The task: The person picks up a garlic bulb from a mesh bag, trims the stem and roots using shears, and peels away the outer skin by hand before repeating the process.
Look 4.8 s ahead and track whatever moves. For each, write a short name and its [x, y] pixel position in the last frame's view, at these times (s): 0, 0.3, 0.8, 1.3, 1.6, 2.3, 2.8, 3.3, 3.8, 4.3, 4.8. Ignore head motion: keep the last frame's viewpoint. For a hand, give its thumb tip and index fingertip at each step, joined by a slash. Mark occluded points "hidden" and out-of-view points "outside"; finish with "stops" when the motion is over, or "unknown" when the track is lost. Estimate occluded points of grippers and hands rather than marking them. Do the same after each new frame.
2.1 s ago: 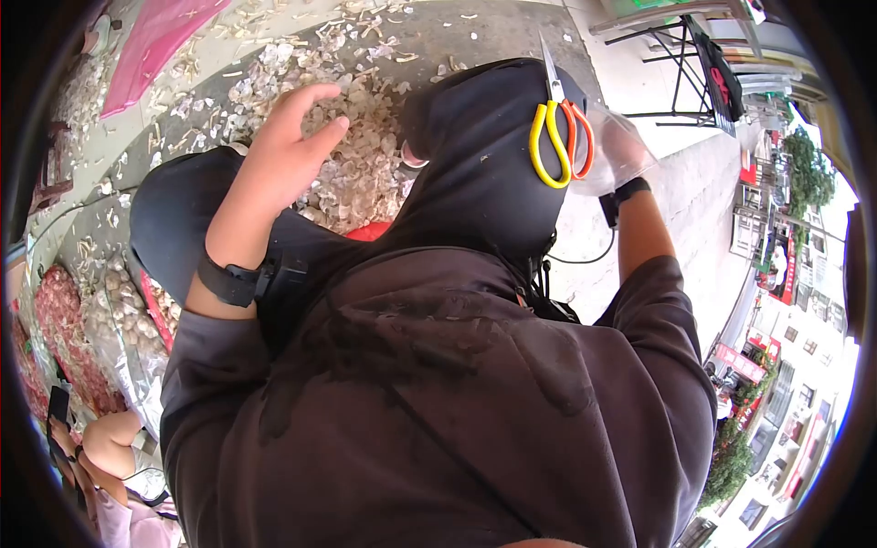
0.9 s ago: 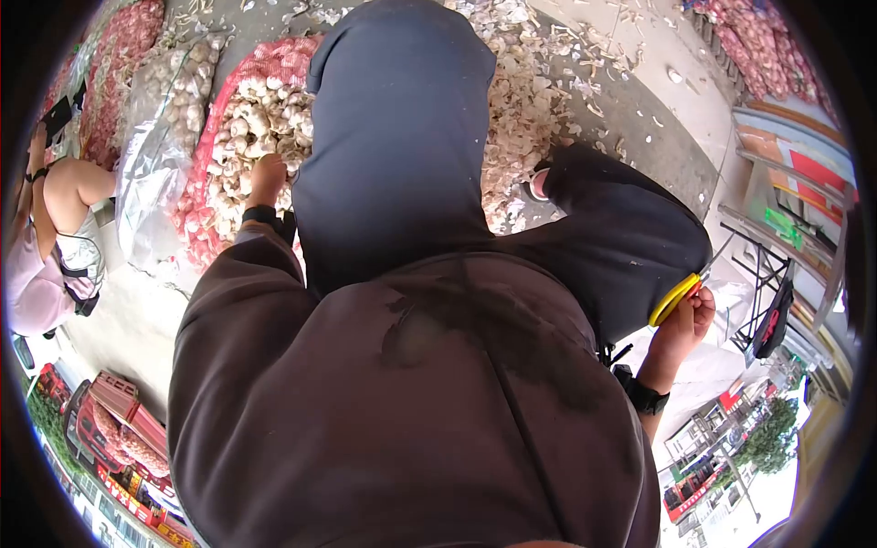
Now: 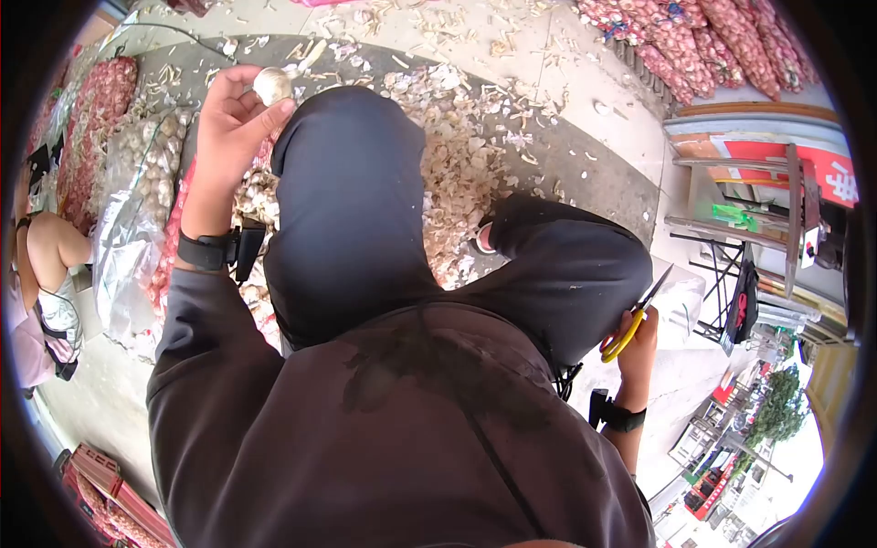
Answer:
yellow and orange shears: [636, 318] [607, 290] [573, 278] [604, 243] [646, 277] [643, 289] stops
white garlic bulb: [273, 86] [577, 170] [553, 196] [540, 185] [526, 201] [549, 236] [531, 229] [524, 220] [521, 217] [524, 222] [518, 226]
left hand: [285, 102]/[268, 74] [571, 214]/[586, 132] [550, 228]/[552, 171] [540, 206]/[547, 166] [543, 222]/[553, 195] [542, 265]/[562, 219] [523, 249]/[530, 215] [529, 233]/[534, 211] [525, 235]/[525, 207] [530, 248]/[527, 212] [519, 249]/[520, 217]
right hand: [626, 312]/[641, 306] [582, 311]/[635, 256] [548, 306]/[583, 243] [574, 248]/[595, 222] [638, 283]/[659, 270] [603, 262]/[622, 239] [545, 245]/[553, 222] [532, 233]/[535, 222] [534, 232]/[536, 219] [536, 236]/[542, 223] [536, 237]/[544, 228]

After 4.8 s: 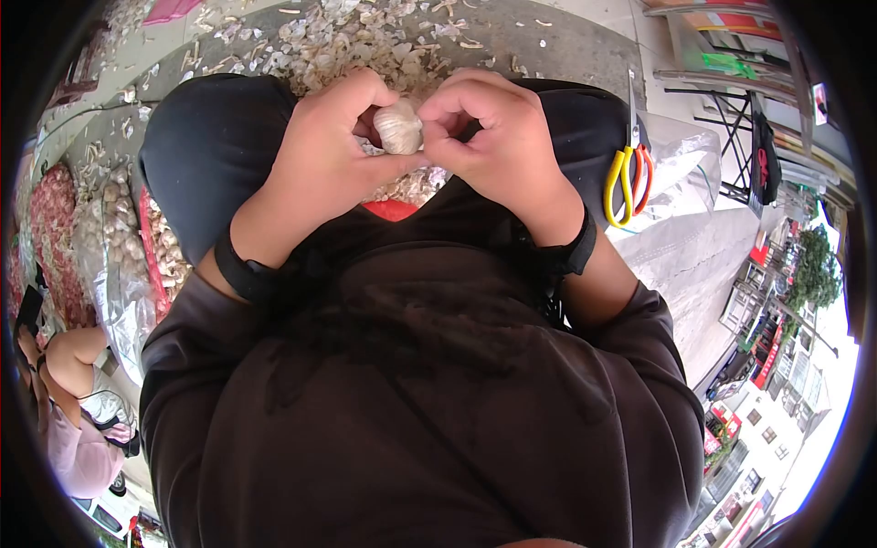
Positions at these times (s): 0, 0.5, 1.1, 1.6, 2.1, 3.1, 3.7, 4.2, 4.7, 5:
white garlic bulb: [397, 127] [400, 93] [402, 105] [407, 104] [405, 113] [424, 101] [415, 116] [413, 107] [415, 103] [405, 102]
left hand: [417, 156]/[395, 115] [403, 124]/[414, 56] [401, 119]/[413, 78] [400, 113]/[420, 90] [400, 129]/[408, 73] [416, 87]/[421, 63] [414, 85]/[429, 81] [389, 75]/[424, 74] [395, 72]/[422, 66] [427, 111]/[428, 74]
right hand: [431, 132]/[433, 116] [427, 121]/[427, 84] [416, 123]/[414, 107] [427, 99]/[429, 108] [414, 133]/[405, 81] [416, 115]/[408, 81] [437, 116]/[447, 112] [446, 107]/[450, 94] [442, 102]/[437, 73] [435, 114]/[430, 91]

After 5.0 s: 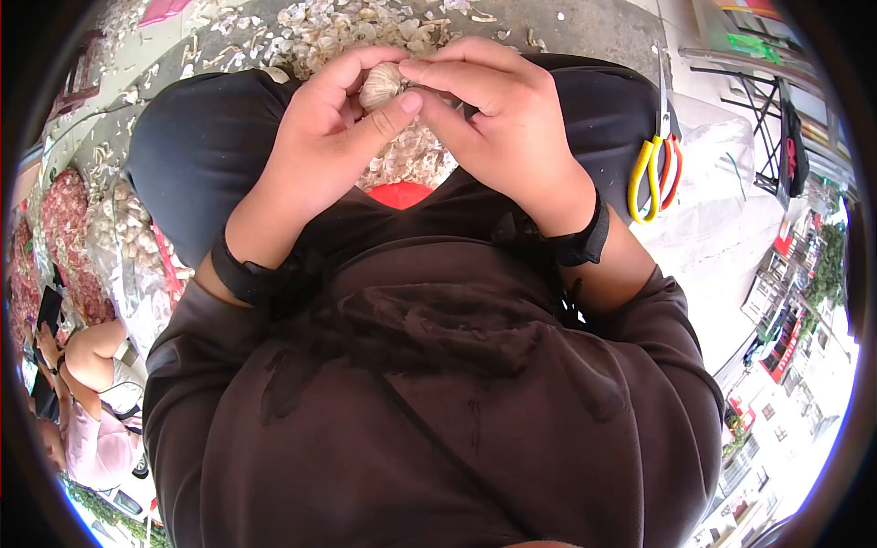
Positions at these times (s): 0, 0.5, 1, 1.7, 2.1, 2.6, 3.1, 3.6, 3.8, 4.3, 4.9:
white garlic bulb: [385, 89] [398, 100] [401, 100] [397, 114] [396, 129] [399, 139] [398, 149] [389, 145] [387, 143] [399, 137] [370, 125]
left hand: [411, 98]/[412, 53] [393, 117]/[419, 72] [382, 111]/[416, 75] [419, 120]/[414, 103] [415, 125]/[413, 117] [406, 100]/[399, 139] [404, 104]/[411, 147] [395, 116]/[415, 115] [384, 120]/[411, 115] [423, 174]/[437, 116] [329, 46]/[395, 105]
right hand: [422, 100]/[412, 74] [430, 102]/[429, 87] [445, 85]/[426, 67] [433, 104]/[429, 95] [435, 120]/[413, 98] [429, 124]/[424, 121] [422, 128]/[422, 122] [412, 134]/[400, 110] [417, 129]/[403, 113] [459, 85]/[453, 70] [411, 135]/[400, 113]

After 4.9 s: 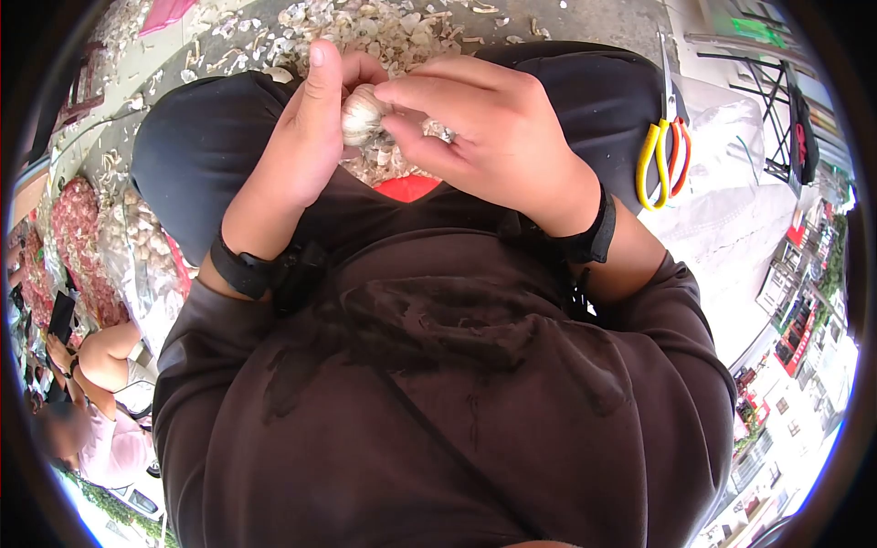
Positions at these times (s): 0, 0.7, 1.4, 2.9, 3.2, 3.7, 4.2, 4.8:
white garlic bulb: [363, 115] [368, 128] [371, 129] [377, 129] [380, 129] [362, 105] [363, 97] [368, 109]
left hand: [317, 40]/[390, 95] [324, 43]/[397, 120] [336, 44]/[410, 102] [407, 167]/[416, 126] [405, 164]/[419, 111] [407, 136]/[408, 89] [335, 64]/[379, 64] [354, 46]/[402, 63]
right hand: [404, 123]/[390, 101] [418, 114]/[408, 110] [418, 104]/[400, 69] [412, 125]/[412, 113] [415, 125]/[416, 110] [436, 84]/[435, 66] [392, 108]/[392, 91] [397, 108]/[390, 97]

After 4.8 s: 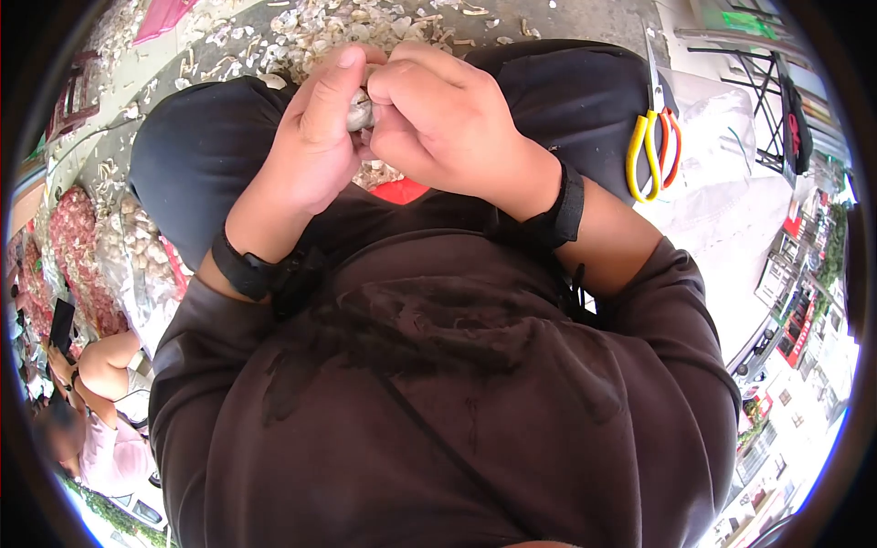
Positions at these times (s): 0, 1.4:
white garlic bulb: [359, 110] [355, 64]
left hand: [344, 49]/[392, 65] [340, 59]/[362, 27]
right hand: [388, 108]/[380, 97] [385, 86]/[381, 45]

